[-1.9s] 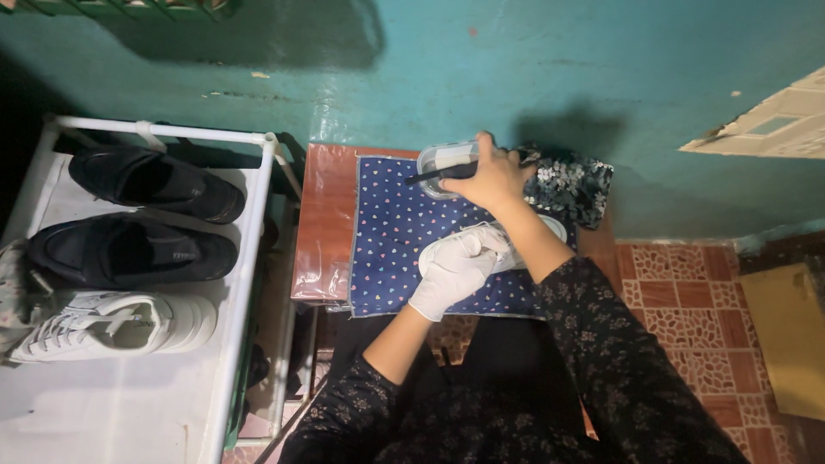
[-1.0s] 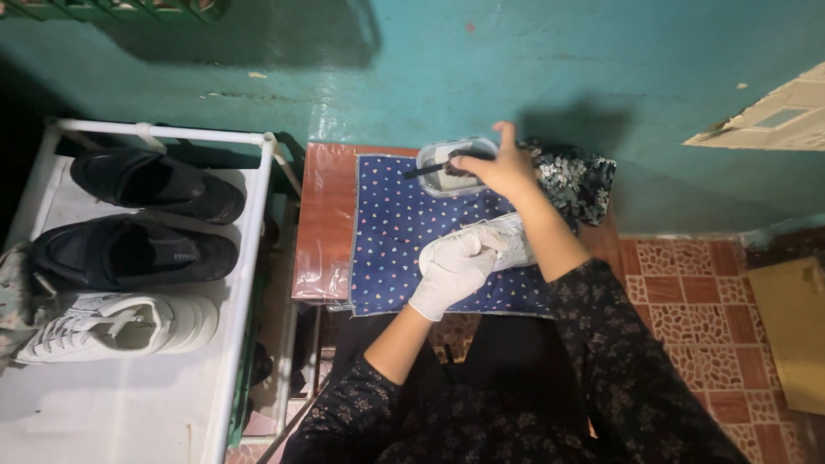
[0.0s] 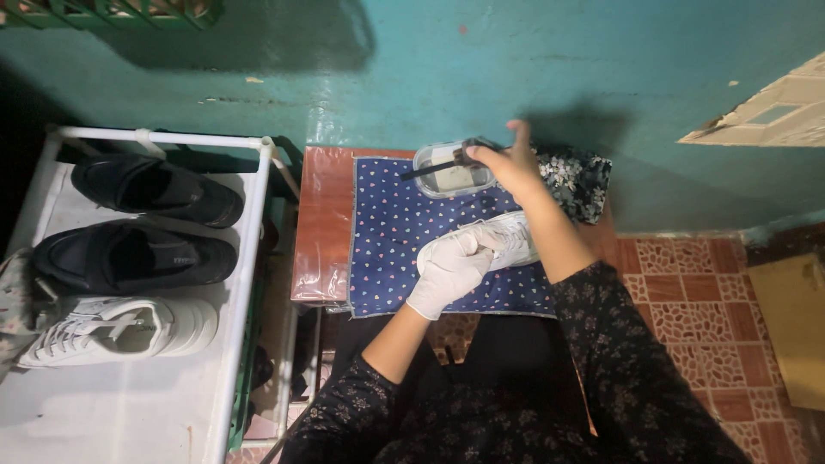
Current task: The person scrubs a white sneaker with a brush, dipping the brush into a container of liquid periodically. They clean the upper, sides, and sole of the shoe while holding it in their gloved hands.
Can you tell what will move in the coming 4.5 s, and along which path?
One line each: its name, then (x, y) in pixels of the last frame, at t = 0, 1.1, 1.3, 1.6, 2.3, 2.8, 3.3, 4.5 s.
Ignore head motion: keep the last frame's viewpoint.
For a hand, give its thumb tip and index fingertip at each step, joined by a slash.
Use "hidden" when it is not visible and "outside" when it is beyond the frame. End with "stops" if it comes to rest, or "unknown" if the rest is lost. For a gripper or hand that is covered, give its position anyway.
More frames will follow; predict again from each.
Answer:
black scrubbing brush: (480, 151) (494, 148) (492, 154) (480, 158) (478, 173) stops
right hand: (468, 150)/(507, 127) (491, 140)/(526, 132) (474, 160)/(520, 127) (457, 180)/(499, 123) (467, 204)/(492, 152) stops

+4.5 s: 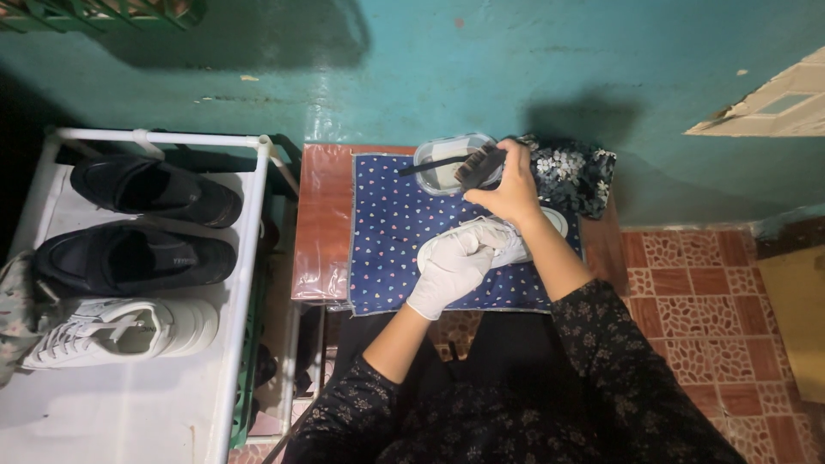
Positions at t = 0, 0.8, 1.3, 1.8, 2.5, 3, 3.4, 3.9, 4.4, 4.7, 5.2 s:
black scrubbing brush: (481, 168) (490, 159) (541, 192) (556, 230) (539, 226) (545, 223) (549, 220) (551, 215) (545, 217) (547, 222) (540, 222)
left hand: (489, 248)/(497, 244) (491, 250)/(500, 245) (517, 248)/(511, 211) (479, 243)/(472, 199) (488, 249)/(475, 193) (492, 248)/(475, 192) (497, 248)/(480, 190) (495, 247)/(480, 191) (489, 241)/(478, 192) stops
right hand: (467, 198)/(499, 147) (473, 193)/(511, 140) (530, 207)/(577, 165) (542, 238)/(592, 200) (514, 236)/(560, 189) (519, 229)/(566, 191) (525, 229)/(574, 186) (530, 225)/(574, 186) (521, 230)/(568, 184) (523, 234)/(572, 187) (514, 233)/(568, 185)

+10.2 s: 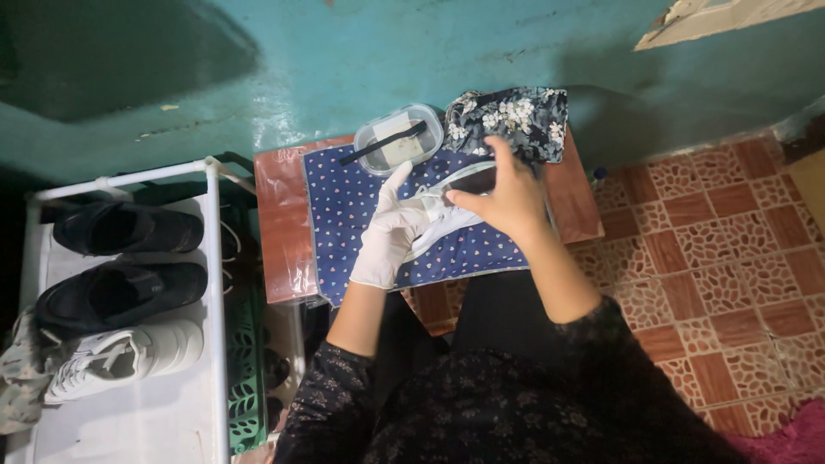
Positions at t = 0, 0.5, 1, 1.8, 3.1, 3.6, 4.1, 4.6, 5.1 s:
black scrubbing brush: (473, 182) (473, 182) (465, 181) (471, 187) (479, 178) (487, 173) (493, 171) (509, 166) (520, 160)
left hand: (425, 214)/(405, 162) (429, 217)/(409, 161) (435, 226)/(412, 166) (439, 203)/(419, 165) (426, 219)/(411, 165) stops
right hand: (453, 199)/(487, 141) (448, 194)/(485, 139) (440, 193)/(479, 138) (450, 199)/(485, 148) (450, 195)/(493, 132) (459, 192)/(504, 130) (468, 191)/(510, 129) (483, 182)/(530, 122) (492, 177)/(544, 115)

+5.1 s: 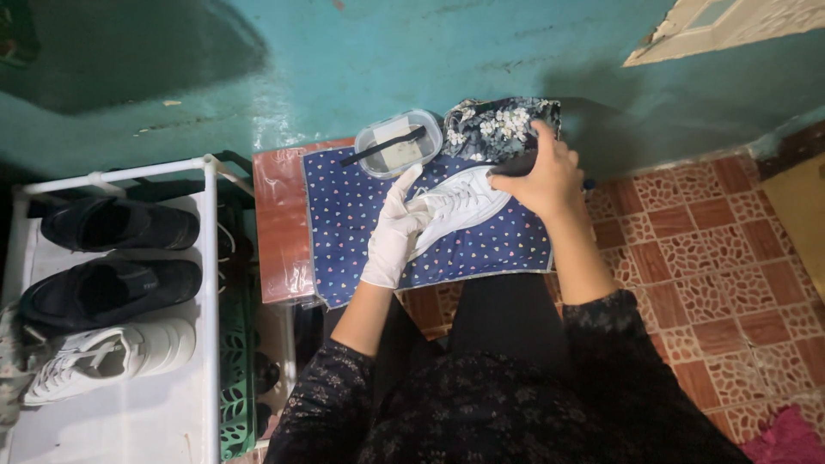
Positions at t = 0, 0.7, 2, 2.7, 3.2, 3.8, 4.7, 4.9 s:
black scrubbing brush: (516, 164) (513, 156) (537, 168) (524, 163) (498, 155) (522, 148) (523, 179) (534, 171)
left hand: (426, 223)/(414, 173) (428, 225)/(413, 174) (447, 214)/(436, 167) (443, 223)/(438, 169) stops
right hand: (489, 179)/(538, 121) (488, 173)/(536, 119) (516, 177)/(564, 137) (494, 189)/(540, 137) (472, 169)/(514, 117) (497, 165)/(544, 115) (497, 198)/(539, 144) (508, 193)/(561, 146)

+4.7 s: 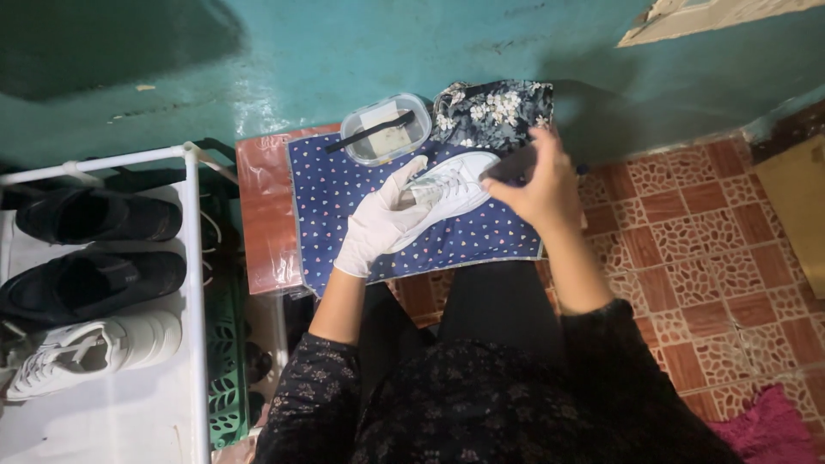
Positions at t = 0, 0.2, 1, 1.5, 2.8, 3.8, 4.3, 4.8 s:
black scrubbing brush: (512, 165) (523, 156) (495, 159) (493, 157) (504, 151) (546, 141) (515, 150) (514, 146)
right hand: (486, 185)/(529, 128) (497, 179)/(551, 129) (475, 173)/(513, 123) (471, 171)/(506, 124) (481, 182)/(519, 129) (553, 131)/(579, 115) (501, 147)/(542, 124) (500, 143)/(541, 116)

